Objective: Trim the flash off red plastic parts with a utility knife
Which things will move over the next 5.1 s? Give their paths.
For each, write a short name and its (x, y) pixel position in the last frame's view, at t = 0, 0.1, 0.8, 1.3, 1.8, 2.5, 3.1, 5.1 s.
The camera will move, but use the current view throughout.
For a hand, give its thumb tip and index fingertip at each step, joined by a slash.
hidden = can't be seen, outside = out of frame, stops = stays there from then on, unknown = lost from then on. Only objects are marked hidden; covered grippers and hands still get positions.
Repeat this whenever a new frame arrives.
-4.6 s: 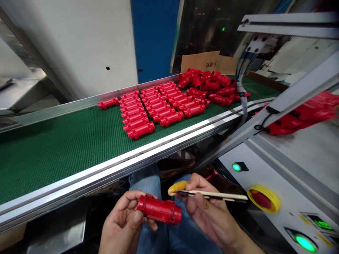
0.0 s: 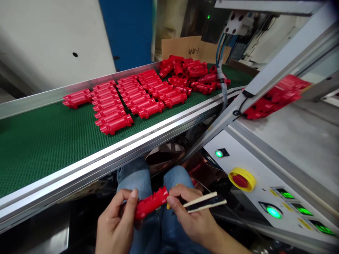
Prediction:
red plastic tube part: (150, 204) (150, 204) (143, 224) (141, 225) (142, 219) (143, 211) (141, 212) (119, 237)
cream utility knife: (200, 203) (196, 210) (196, 219) (195, 219) (187, 227) (189, 232) (192, 227) (192, 207)
left hand: (143, 189)/(142, 203) (154, 195)/(152, 190) (144, 204)/(153, 216) (142, 203)/(152, 217) unknown
right hand: (168, 196)/(169, 209) (163, 203)/(163, 213) (159, 222)/(153, 212) (157, 223)/(152, 214) (158, 216)/(153, 209) (158, 226)/(151, 212) (157, 222)/(153, 211) (157, 209)/(154, 207)

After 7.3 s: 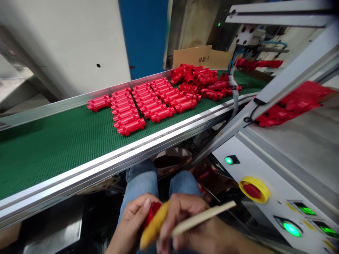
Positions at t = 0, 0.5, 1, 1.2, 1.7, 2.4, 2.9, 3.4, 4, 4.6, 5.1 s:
red plastic tube part: (153, 213) (153, 204) (155, 206) (154, 206) (150, 206) (153, 202) stops
cream utility knife: (199, 219) (181, 200) (178, 202) (193, 191) (172, 231) (189, 190) (187, 189) (188, 190) (185, 190) (198, 228) (191, 231)
left hand: (152, 198)/(159, 213) (151, 201)/(155, 188) (155, 208)/(160, 197) (154, 204)/(158, 194) (158, 204)/(159, 191) (156, 208)/(150, 196) (156, 209)/(149, 196) (158, 212)/(150, 196) (158, 212)/(150, 197) (157, 208)/(150, 194) (157, 209)/(150, 195)
right hand: (177, 249)/(168, 240) (149, 215)/(163, 222) (153, 220)/(164, 227) (160, 212)/(162, 210) (164, 213)/(165, 220) (173, 189)/(168, 190) (173, 189)/(169, 189) (175, 188)/(171, 189) (174, 188)/(168, 189) (168, 226)/(165, 208) (165, 227)/(161, 210)

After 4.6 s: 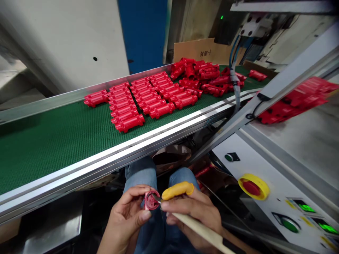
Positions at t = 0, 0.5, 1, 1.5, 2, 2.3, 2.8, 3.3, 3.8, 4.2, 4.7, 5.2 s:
red plastic tube part: (151, 200) (150, 202) (150, 202) (152, 208) (140, 216) (140, 219) (137, 221) (140, 220) stops
cream utility knife: (197, 226) (189, 230) (188, 231) (212, 198) (201, 209) (197, 212) (184, 208) (188, 202) (199, 206) (190, 201) (210, 223) outside
left hand: (155, 206)/(148, 192) (155, 207)/(148, 193) (155, 208)/(148, 194) (149, 213)/(151, 197) (138, 195)/(149, 209) (140, 196)/(150, 211) (136, 193)/(151, 215) (143, 201)/(149, 211) (146, 201)/(148, 213) (145, 199)/(147, 210) (145, 193)/(148, 214) (152, 192)/(148, 215)
right hand: (166, 224)/(163, 207) (163, 225)/(159, 209) (164, 227)/(157, 211) (183, 179)/(177, 173) (169, 230)/(162, 218) (165, 234)/(158, 224) (173, 217)/(165, 212) (168, 206)/(162, 209) (169, 208)/(163, 210) (168, 204)/(162, 209) (161, 222)/(151, 225) (152, 221)/(152, 223)

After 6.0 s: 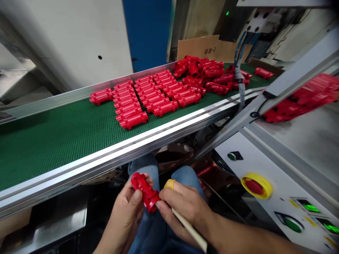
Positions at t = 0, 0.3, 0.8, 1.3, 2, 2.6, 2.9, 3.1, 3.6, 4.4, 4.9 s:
red plastic tube part: (145, 192) (143, 188) (144, 190) (144, 192) (146, 193) (145, 193) (146, 194) (146, 194) (144, 193) (149, 203) (149, 203)
cream utility knife: (186, 225) (198, 225) (202, 231) (208, 228) (205, 229) (206, 226) (207, 228) (207, 227) (210, 213) (200, 242) (201, 242)
left hand: (141, 185)/(144, 175) (140, 182)/(137, 169) (142, 183)/(139, 173) (143, 184)/(141, 175) (144, 186)/(141, 175) (143, 186)/(141, 175) (144, 186)/(142, 174) (144, 186)/(142, 175) (142, 182)/(141, 174) (152, 189)/(162, 182) (153, 189)/(163, 184)
right hand: (159, 202)/(161, 211) (168, 214)/(159, 201) (167, 225)/(159, 215) (175, 220)/(170, 215) (166, 226)/(160, 221) (167, 222)/(161, 217) (166, 226)/(161, 220) (167, 222)/(161, 218) (180, 191)/(173, 185) (161, 248)/(147, 243) (161, 246)/(155, 245)

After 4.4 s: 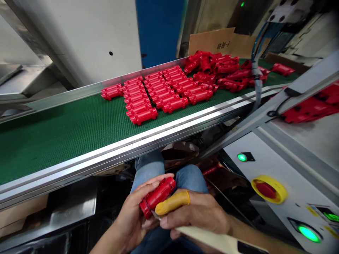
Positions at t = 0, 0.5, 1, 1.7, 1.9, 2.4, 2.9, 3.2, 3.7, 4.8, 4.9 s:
red plastic tube part: (157, 197) (157, 197) (153, 187) (145, 185) (145, 185) (143, 185) (144, 184) (145, 184) (144, 184) (151, 183) (150, 183)
cream utility knife: (212, 238) (213, 238) (222, 215) (200, 222) (200, 222) (199, 221) (189, 227) (218, 202) (211, 222) (208, 181) (213, 214)
left hand: (161, 183)/(170, 178) (161, 183)/(171, 180) (151, 173)/(153, 165) (151, 187)/(136, 181) (151, 186)/(137, 181) (151, 188)/(133, 181) (146, 183)/(132, 178) (146, 181)/(134, 174) (144, 183)/(133, 176) (149, 181)/(141, 171) (149, 182)/(140, 173)
right hand: (171, 239)/(159, 233) (171, 238)/(166, 237) (186, 210)/(181, 198) (177, 209)/(168, 196) (176, 208)/(168, 197) (174, 211)/(170, 198) (175, 212)/(161, 199) (179, 191)/(176, 185) (174, 206)/(168, 197) (177, 174)/(174, 171) (177, 188)/(172, 181)

